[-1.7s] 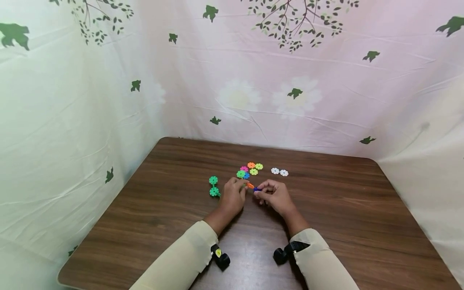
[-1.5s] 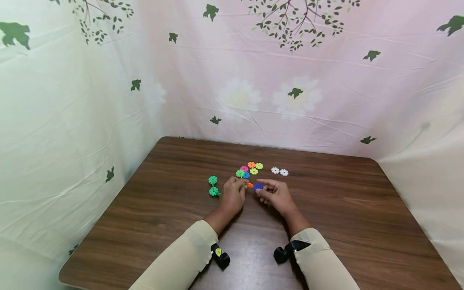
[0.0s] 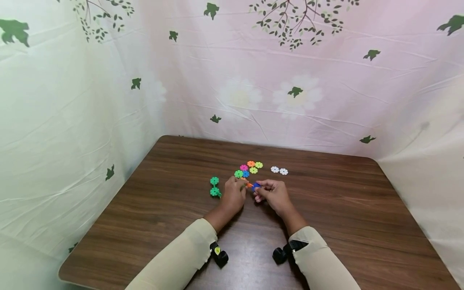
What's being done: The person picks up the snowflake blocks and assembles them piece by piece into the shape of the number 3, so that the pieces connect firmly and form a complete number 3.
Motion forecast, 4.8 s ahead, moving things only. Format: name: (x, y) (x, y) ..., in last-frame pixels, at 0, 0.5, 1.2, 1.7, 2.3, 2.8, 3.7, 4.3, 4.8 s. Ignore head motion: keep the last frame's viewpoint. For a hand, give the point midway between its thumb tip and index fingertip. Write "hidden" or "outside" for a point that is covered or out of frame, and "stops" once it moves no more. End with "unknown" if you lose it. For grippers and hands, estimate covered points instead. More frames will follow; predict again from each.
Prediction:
dark blue snowflake block: (256, 186) (255, 186) (252, 186) (252, 186) (252, 186) (247, 185) (242, 184) stops
right hand: (259, 187) (257, 187) (258, 186) (259, 187) (260, 186) (262, 179) (253, 174) (249, 173) (249, 173)

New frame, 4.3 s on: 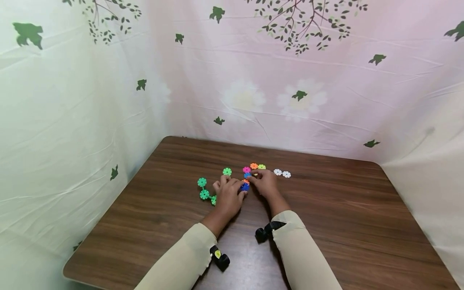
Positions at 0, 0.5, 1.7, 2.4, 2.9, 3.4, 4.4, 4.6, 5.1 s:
light blue snowflake block: (247, 175) (248, 175) (250, 177) (252, 177) (251, 180) (252, 181) stops
right hand: (252, 176) (252, 176) (256, 179) (258, 178) (257, 182) stops

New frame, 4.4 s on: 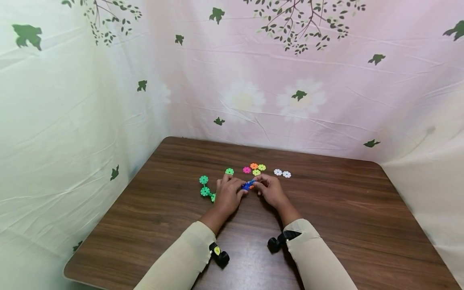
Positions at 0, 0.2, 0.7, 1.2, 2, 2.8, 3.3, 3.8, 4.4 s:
green snowflake block chain: (213, 197) (213, 198) (213, 198) (213, 190) (213, 191) (215, 187) stops

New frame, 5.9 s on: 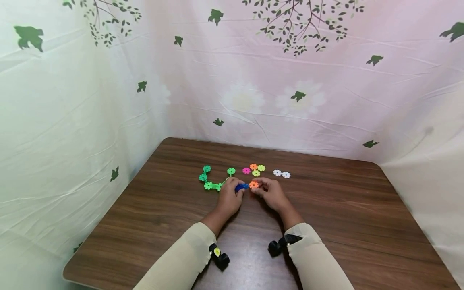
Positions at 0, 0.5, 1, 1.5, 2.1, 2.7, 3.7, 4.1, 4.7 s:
right hand: (256, 186) (254, 189) (254, 190) (254, 189) (254, 188) (261, 183) (261, 174) stops

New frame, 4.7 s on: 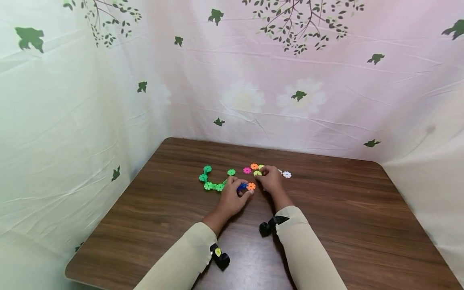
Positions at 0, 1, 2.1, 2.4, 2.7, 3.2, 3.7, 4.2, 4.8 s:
orange snowflake block: (251, 187) (251, 188) (251, 189) (251, 190) (251, 188) (250, 190) (250, 192) (248, 193) (245, 195)
yellow-green snowflake block: (257, 173) (259, 181) (256, 185) (256, 185) (256, 184) (255, 186) (256, 187) (253, 189) (251, 192)
right hand: (262, 175) (262, 182) (260, 186) (259, 186) (260, 186) (259, 188) stops

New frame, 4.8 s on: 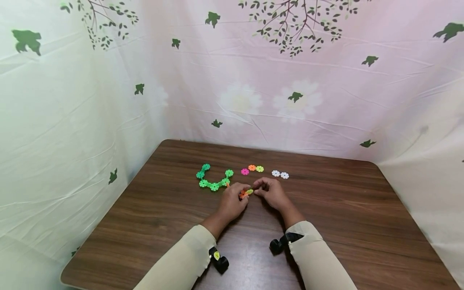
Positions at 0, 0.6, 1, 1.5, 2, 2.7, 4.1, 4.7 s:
white snowflake block: (284, 176) (284, 176) (284, 175) (285, 175) (284, 175) (285, 175) (267, 183) (262, 186)
right hand: (258, 190) (269, 181) (276, 178) (284, 175) (289, 174) (289, 176) (270, 185) (264, 189)

